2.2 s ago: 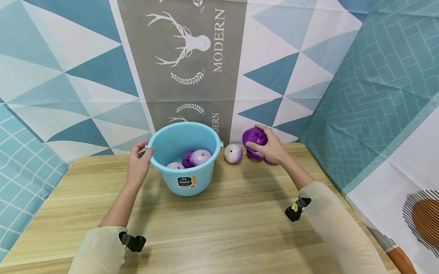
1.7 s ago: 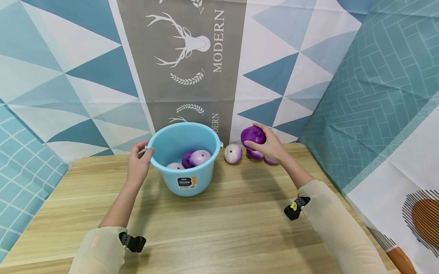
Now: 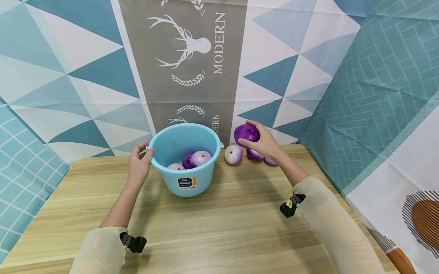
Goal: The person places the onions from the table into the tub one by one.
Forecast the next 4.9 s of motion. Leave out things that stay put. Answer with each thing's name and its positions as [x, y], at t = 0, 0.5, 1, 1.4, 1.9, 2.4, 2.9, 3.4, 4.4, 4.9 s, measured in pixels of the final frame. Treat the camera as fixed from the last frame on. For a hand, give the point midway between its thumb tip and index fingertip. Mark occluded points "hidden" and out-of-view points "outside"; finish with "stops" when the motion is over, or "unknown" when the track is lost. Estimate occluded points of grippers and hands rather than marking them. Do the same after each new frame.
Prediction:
dark purple onion: [246, 135] [242, 134] [239, 134] [237, 133] [235, 133] [232, 131] [226, 130] [221, 129] [209, 129] [204, 131]

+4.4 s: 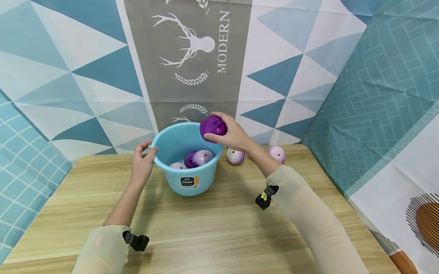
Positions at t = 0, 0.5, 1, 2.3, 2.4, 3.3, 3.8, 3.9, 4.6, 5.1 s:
dark purple onion: [213, 129] [207, 130] [203, 132] [194, 139] [193, 139] [187, 139] [183, 139] [182, 139] [179, 141] [177, 142]
right hand: [204, 124] [198, 125] [194, 127] [184, 134] [183, 135] [177, 134] [172, 135] [172, 135] [168, 137] [167, 139]

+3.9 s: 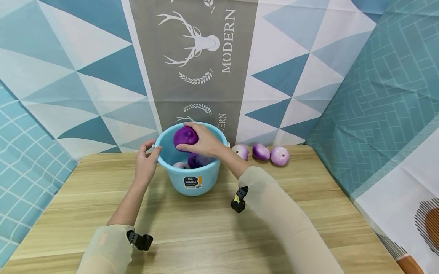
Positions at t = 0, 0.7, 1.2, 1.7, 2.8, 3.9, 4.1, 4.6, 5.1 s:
dark purple onion: [186, 139] [183, 141] [181, 142] [181, 143] [187, 152] stops
right hand: [175, 135] [172, 136] [171, 139] [172, 140] [179, 134] [201, 125] [207, 126] [218, 126] [225, 129]

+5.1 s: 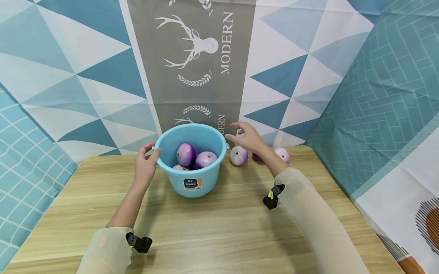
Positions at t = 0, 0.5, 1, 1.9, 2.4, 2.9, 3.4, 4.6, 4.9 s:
right hand: [224, 130] [230, 138] [234, 145] [236, 150] [236, 151] [236, 152] [238, 154] stops

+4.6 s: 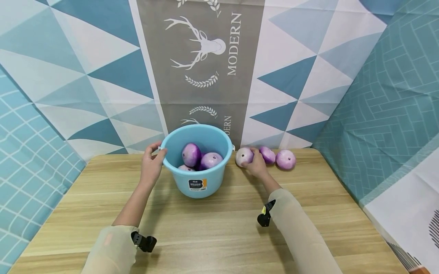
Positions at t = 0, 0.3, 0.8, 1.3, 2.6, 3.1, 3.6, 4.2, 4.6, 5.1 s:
pale white-purple onion: [245, 158] [245, 158] [245, 159] [247, 159] [252, 151] [254, 147] [256, 143] [255, 139] [252, 136] [250, 135]
right hand: [243, 157] [243, 157] [242, 158] [243, 158] [248, 149] [251, 143] [253, 139] [253, 134] [250, 131] [247, 130]

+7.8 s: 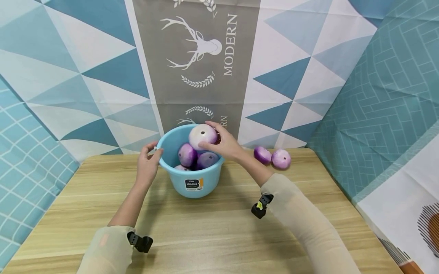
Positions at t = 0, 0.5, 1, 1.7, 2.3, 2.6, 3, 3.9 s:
pale white-purple onion: [203, 138] [195, 141] [189, 143] [182, 151] [188, 169] stops
right hand: [198, 133] [190, 135] [183, 139] [175, 146] [184, 147] [193, 142] [208, 133] [242, 135]

